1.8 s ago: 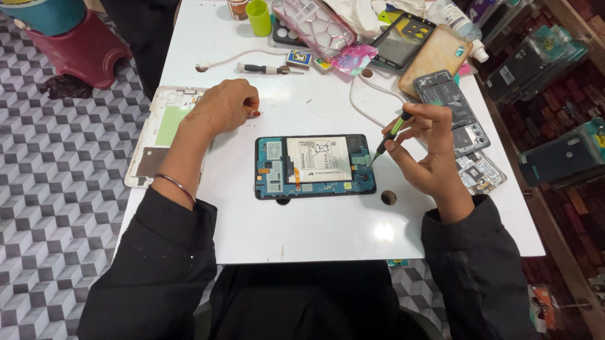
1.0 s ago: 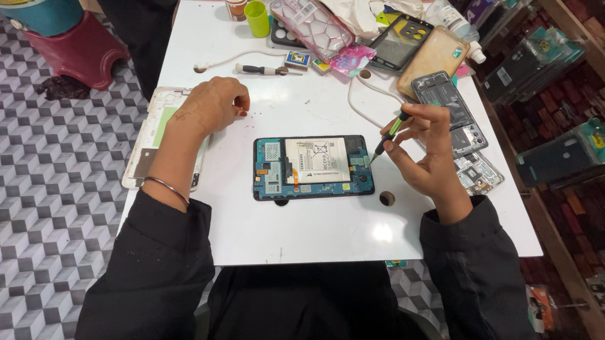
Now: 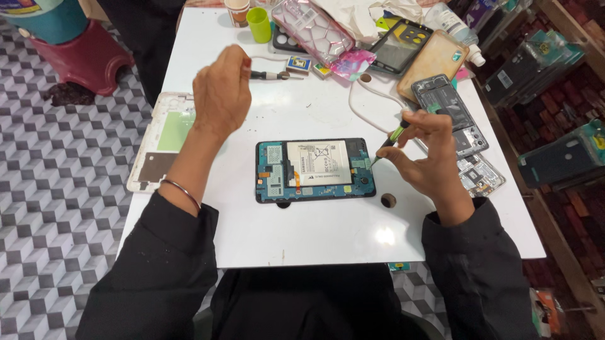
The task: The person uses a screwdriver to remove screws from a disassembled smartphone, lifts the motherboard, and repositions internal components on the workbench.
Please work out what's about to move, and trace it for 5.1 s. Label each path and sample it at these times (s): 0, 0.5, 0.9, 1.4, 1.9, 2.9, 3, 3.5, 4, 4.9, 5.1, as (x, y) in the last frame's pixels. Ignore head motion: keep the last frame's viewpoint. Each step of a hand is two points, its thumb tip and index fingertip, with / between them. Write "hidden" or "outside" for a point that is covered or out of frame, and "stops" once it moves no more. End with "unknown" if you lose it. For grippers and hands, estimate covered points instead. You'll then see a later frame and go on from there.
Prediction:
green and black screwdriver: (393, 139) (390, 138) (395, 137) (399, 134) (399, 132) (363, 134) (354, 120) (335, 120) (351, 98) (324, 137) (325, 131)
opened phone with blue board and white battery: (315, 170) (315, 170) (315, 170) (315, 170) (315, 170) (315, 170) (315, 170) (315, 170) (315, 170) (331, 166) (329, 166)
left hand: (247, 59)/(241, 67) (340, 152)/(338, 145) (351, 186)/(351, 180) (348, 185)/(353, 183) (320, 130)/(309, 133) (331, 132)/(330, 129) (324, 122)/(323, 122) (309, 119)/(305, 122) (318, 151)/(318, 139) (271, 170)/(278, 142) (272, 180)/(277, 142)
right hand: (381, 149)/(409, 117) (384, 146)/(410, 117) (375, 145)/(417, 113) (382, 136)/(425, 110) (408, 122)/(435, 103) (342, 145)/(345, 134) (329, 131)/(334, 123) (318, 124)/(314, 112) (335, 101)/(334, 97) (317, 142)/(315, 130) (322, 134)/(321, 124)

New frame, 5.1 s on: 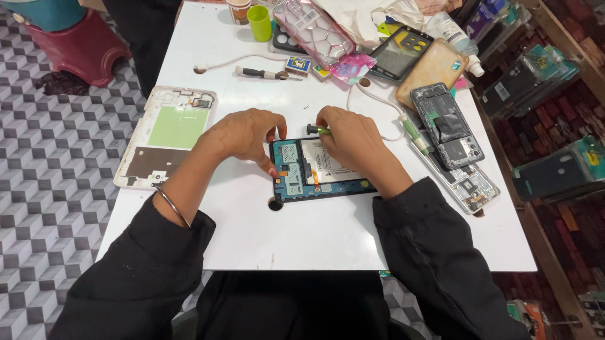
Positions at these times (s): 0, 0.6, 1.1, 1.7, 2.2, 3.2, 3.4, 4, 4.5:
green and black screwdriver: (326, 131) (327, 133) (298, 154) (293, 157) (297, 154) (313, 106) (302, 111) (294, 115) (277, 127)
left hand: (270, 179)/(277, 140) (267, 185)/(278, 142) (263, 171)/(274, 141) (265, 164)/(271, 135) (264, 163)/(268, 135) (269, 174)/(259, 153) stops
right hand: (323, 135)/(322, 124) (324, 137)/(321, 128) (286, 164)/(281, 151) (284, 166)/(278, 153) (287, 164)/(281, 152) (306, 113)/(339, 74) (293, 123)/(320, 77) (285, 131)/(308, 83) (275, 140)/(284, 102)

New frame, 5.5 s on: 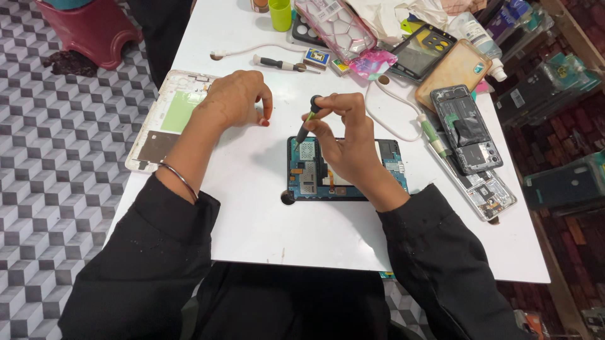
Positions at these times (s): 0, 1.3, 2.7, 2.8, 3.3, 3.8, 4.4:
green and black screwdriver: (306, 126) (303, 124) (348, 117) (346, 118) (345, 110) (355, 99) (346, 128)
opened phone with blue board and white battery: (346, 169) (346, 169) (346, 169) (346, 169) (346, 169) (344, 170) (335, 181)
left hand: (266, 128)/(265, 119) (288, 150)/(285, 144) (321, 117)/(317, 119) (319, 122)/(315, 122) (318, 138)/(315, 132) (301, 188)/(328, 156) (289, 197)/(329, 162)
right hand: (307, 119)/(322, 100) (294, 134)/(319, 99) (321, 115)/(323, 109) (320, 120)/(323, 114) (329, 110)/(329, 109) (336, 102)/(337, 104) (331, 142)/(328, 134)

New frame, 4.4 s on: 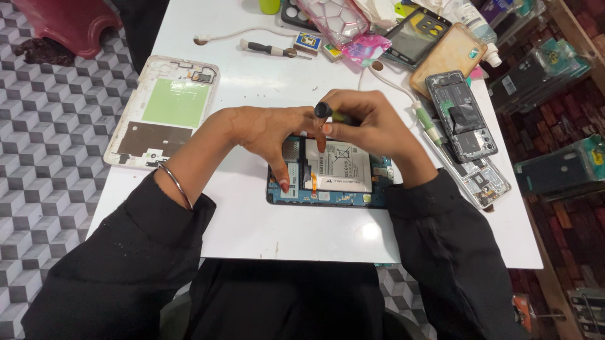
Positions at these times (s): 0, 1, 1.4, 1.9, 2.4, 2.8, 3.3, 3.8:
green and black screwdriver: (340, 117) (329, 144) (299, 168) (301, 160) (309, 146) (306, 156) (296, 175) (296, 166)
left hand: (282, 190)/(323, 153) (276, 172)/(291, 143) (268, 185)/(282, 141) (269, 192)/(285, 144) (271, 192)/(286, 144) (274, 195)/(286, 144) (265, 187)/(289, 142) (267, 193)/(288, 143)
right hand: (324, 132)/(322, 124) (315, 161)/(312, 155) (291, 183)/(283, 177) (294, 172)/(293, 168) (300, 158)/(292, 151) (295, 174)/(294, 170) (288, 192)/(285, 184) (289, 182)/(287, 181)

